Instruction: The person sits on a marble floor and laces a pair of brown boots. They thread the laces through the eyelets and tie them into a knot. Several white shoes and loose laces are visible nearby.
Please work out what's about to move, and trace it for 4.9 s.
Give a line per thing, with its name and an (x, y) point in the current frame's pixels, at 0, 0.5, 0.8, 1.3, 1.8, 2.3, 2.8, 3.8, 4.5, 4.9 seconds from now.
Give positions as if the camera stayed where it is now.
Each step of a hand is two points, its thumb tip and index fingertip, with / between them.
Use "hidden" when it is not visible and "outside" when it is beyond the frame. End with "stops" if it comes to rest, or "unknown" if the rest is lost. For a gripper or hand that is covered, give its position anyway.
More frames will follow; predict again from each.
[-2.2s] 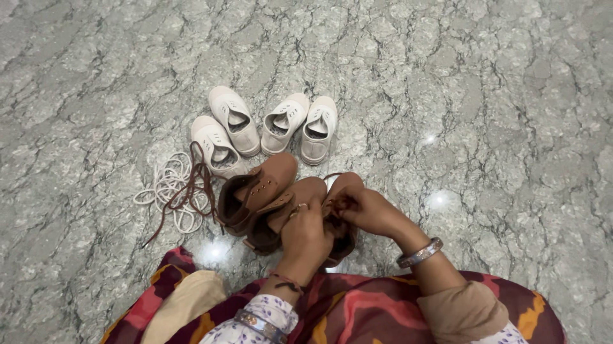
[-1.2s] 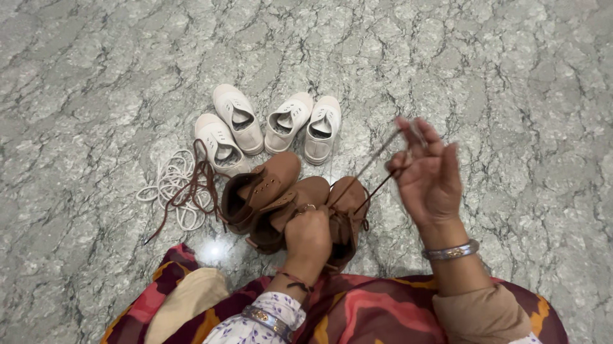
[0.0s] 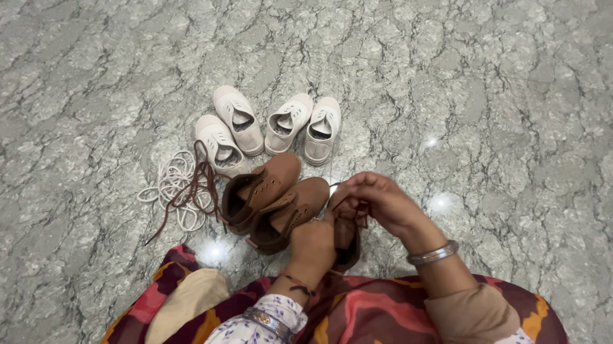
brown ankle boot: (346, 227) (345, 224) (345, 224) (349, 224) (343, 245) (346, 224) (346, 227) (348, 228) (342, 217) (348, 221)
brown shoelace: (349, 197) (393, 168) (412, 158) (373, 168) (348, 207) (371, 182) (357, 202) (351, 207) (356, 180) (352, 175)
left hand: (326, 236)/(328, 217) (323, 230)/(324, 223) (321, 232)/(323, 222) (343, 208)/(343, 196) (345, 195)/(351, 195) (338, 226)/(334, 213) (333, 230)/(334, 205) (343, 190)/(346, 198) (363, 246)/(358, 243) (350, 206)/(323, 183)
right hand: (355, 190)/(350, 184) (463, 152)/(448, 141) (491, 147)/(474, 133) (402, 164)/(392, 151) (331, 206)/(331, 196) (394, 155)/(378, 169) (356, 185)/(353, 194) (346, 223)/(344, 222) (357, 181)/(345, 191) (360, 184)/(354, 180)

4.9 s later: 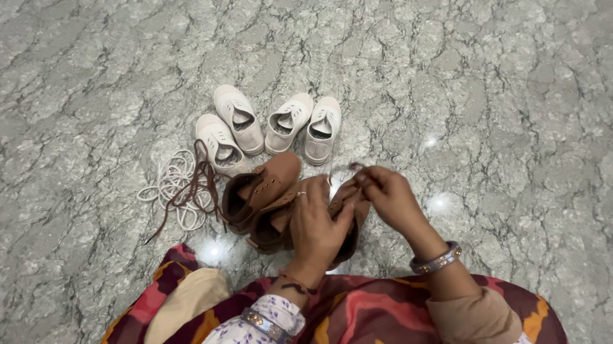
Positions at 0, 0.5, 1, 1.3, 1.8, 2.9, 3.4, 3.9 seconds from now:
brown ankle boot: (350, 220) (346, 228) (337, 235) (336, 235) (336, 234) (381, 200) (405, 182) (419, 175)
brown ankle boot: (282, 216) (282, 216) (282, 216) (282, 216) (282, 216) (340, 197) (366, 185) (382, 183)
brown ankle boot: (261, 191) (261, 191) (261, 191) (261, 191) (261, 191) (302, 187) (331, 191) (345, 189)
brown shoelace: (354, 174) (348, 183) (242, 151) (188, 171) (209, 210) stops
left hand: (352, 205)/(325, 181) (334, 197)/(335, 189) (244, 162)/(235, 150) (209, 172)/(172, 162) (242, 170)/(199, 163) (325, 220)/(316, 200) (371, 212)/(360, 192) (378, 229)/(378, 197)
right hand: (362, 183)/(355, 179) (360, 187)/(355, 177) (336, 203)/(337, 196) (333, 207)/(335, 200) (333, 206)/(334, 199) (333, 236)/(348, 202) (361, 216)/(376, 181) (390, 199)/(405, 167)

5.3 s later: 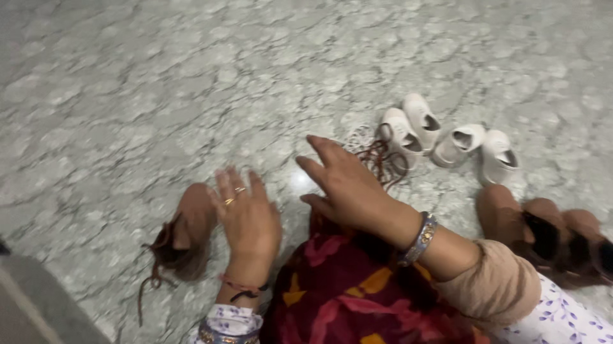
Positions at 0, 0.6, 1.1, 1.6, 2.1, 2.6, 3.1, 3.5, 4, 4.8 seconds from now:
brown ankle boot: (188, 232) (167, 235) (283, 175) (406, 189) (408, 193) (418, 192) (421, 196) (413, 201) (411, 202) (417, 207)
brown shoelace: (153, 272) (124, 292) (265, 164) (381, 180) (380, 187) (384, 186) (383, 166) (351, 176) (333, 193) (382, 172)
left hand: (273, 204)/(250, 170) (185, 237)/(172, 218) (283, 189)/(282, 173) (405, 201)/(403, 190) (409, 233)/(413, 226) (389, 211)/(389, 208) (338, 153)/(335, 152) (365, 199)/(364, 188) (358, 221)/(358, 218) (382, 191)/(373, 185)
right hand: (306, 200)/(299, 157) (264, 225)/(251, 183) (320, 205)/(320, 164) (409, 215)/(413, 178) (417, 217)/(414, 198) (419, 213)/(424, 201) (403, 224)/(406, 215) (394, 242)/(409, 237) (399, 247)/(408, 246) (404, 248)/(416, 248)

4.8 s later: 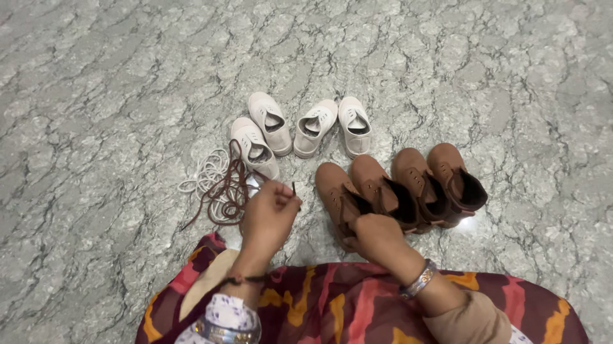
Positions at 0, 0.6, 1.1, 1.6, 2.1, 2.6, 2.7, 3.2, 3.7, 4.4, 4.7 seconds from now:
brown ankle boot: (342, 201) (337, 200) (337, 207) (339, 218) (337, 215) (336, 217) (337, 216) (336, 216) (340, 214) stops
brown shoelace: (273, 191) (267, 202) (269, 204) stops
left hand: (298, 198)/(289, 194) (318, 196)/(312, 196) (318, 213)/(316, 217) (319, 218)/(322, 221) (319, 218)/(322, 221) (320, 223)/(324, 224) (322, 218)/(325, 222) (326, 218)/(327, 223) (316, 224)/(319, 224) (322, 218)/(325, 221) (322, 220)/(325, 220)
right hand: (346, 242)/(359, 238) (333, 221)/(347, 219) (350, 227)/(356, 223) (347, 220)/(344, 210) (342, 222)/(336, 209) (345, 218)/(340, 212) (348, 216)/(342, 213) (343, 221)/(342, 218) (349, 215)/(351, 213) (339, 216)/(341, 216) (345, 211)/(352, 211)

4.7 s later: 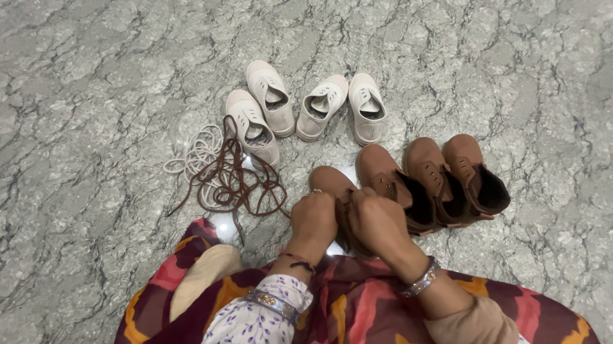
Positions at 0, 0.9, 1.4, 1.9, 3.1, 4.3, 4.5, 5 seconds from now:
brown ankle boot: (342, 204) (355, 206) (355, 208) (351, 212) (345, 215) (346, 209) stops
brown shoelace: (269, 196) (351, 185) (293, 206) (290, 206) (289, 205) (365, 191) (365, 189) (371, 196)
left hand: (323, 212)/(327, 211) (322, 170)/(321, 159) (361, 195)/(360, 191) (358, 209)/(354, 208) (356, 215)/(358, 214) (345, 213)/(342, 198) (337, 211)/(329, 189) (327, 216)/(328, 213)
right hand: (351, 205)/(358, 205) (385, 177)/(383, 177) (373, 204)/(377, 190) (379, 203)/(380, 200) (373, 206)/(364, 200) (414, 156)/(403, 156) (416, 155)/(406, 160) (506, 125)/(500, 144)

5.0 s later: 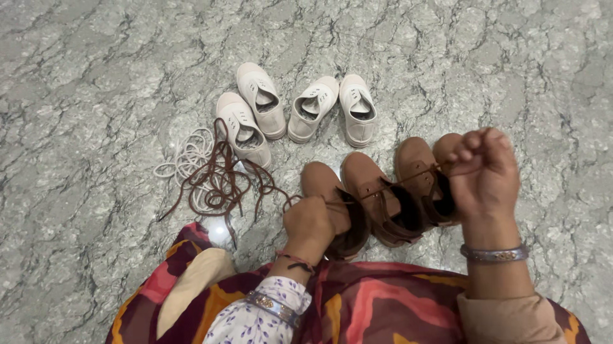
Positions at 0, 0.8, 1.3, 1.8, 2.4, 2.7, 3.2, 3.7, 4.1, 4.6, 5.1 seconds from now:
brown ankle boot: (335, 207) (330, 194) (329, 194) (329, 194) (328, 193) (328, 195) (326, 195) (325, 196) (323, 197) (317, 201) (311, 206)
brown shoelace: (364, 196) (321, 189) (320, 188) (318, 191) (318, 183) (320, 191) (340, 196) (335, 194) (343, 206) (340, 214) (365, 222)
left hand: (320, 217)/(321, 214) (313, 205)/(310, 191) (314, 210)/(316, 214) (342, 207)/(342, 186) (340, 211)/(338, 197) (340, 221)/(340, 208) (337, 224)/(340, 219) (338, 220)/(339, 212) (337, 220)/(334, 211) (322, 194)/(317, 197) (348, 241)/(353, 237)
right hand: (493, 125)/(487, 144) (358, 187)/(361, 184) (345, 208)/(353, 208) (370, 183)/(376, 190) (351, 211)/(349, 206) (359, 201)/(367, 215) (393, 184)/(402, 202) (393, 192)/(404, 208) (357, 214)/(373, 225) (365, 185)/(373, 203) (378, 172)/(370, 178)

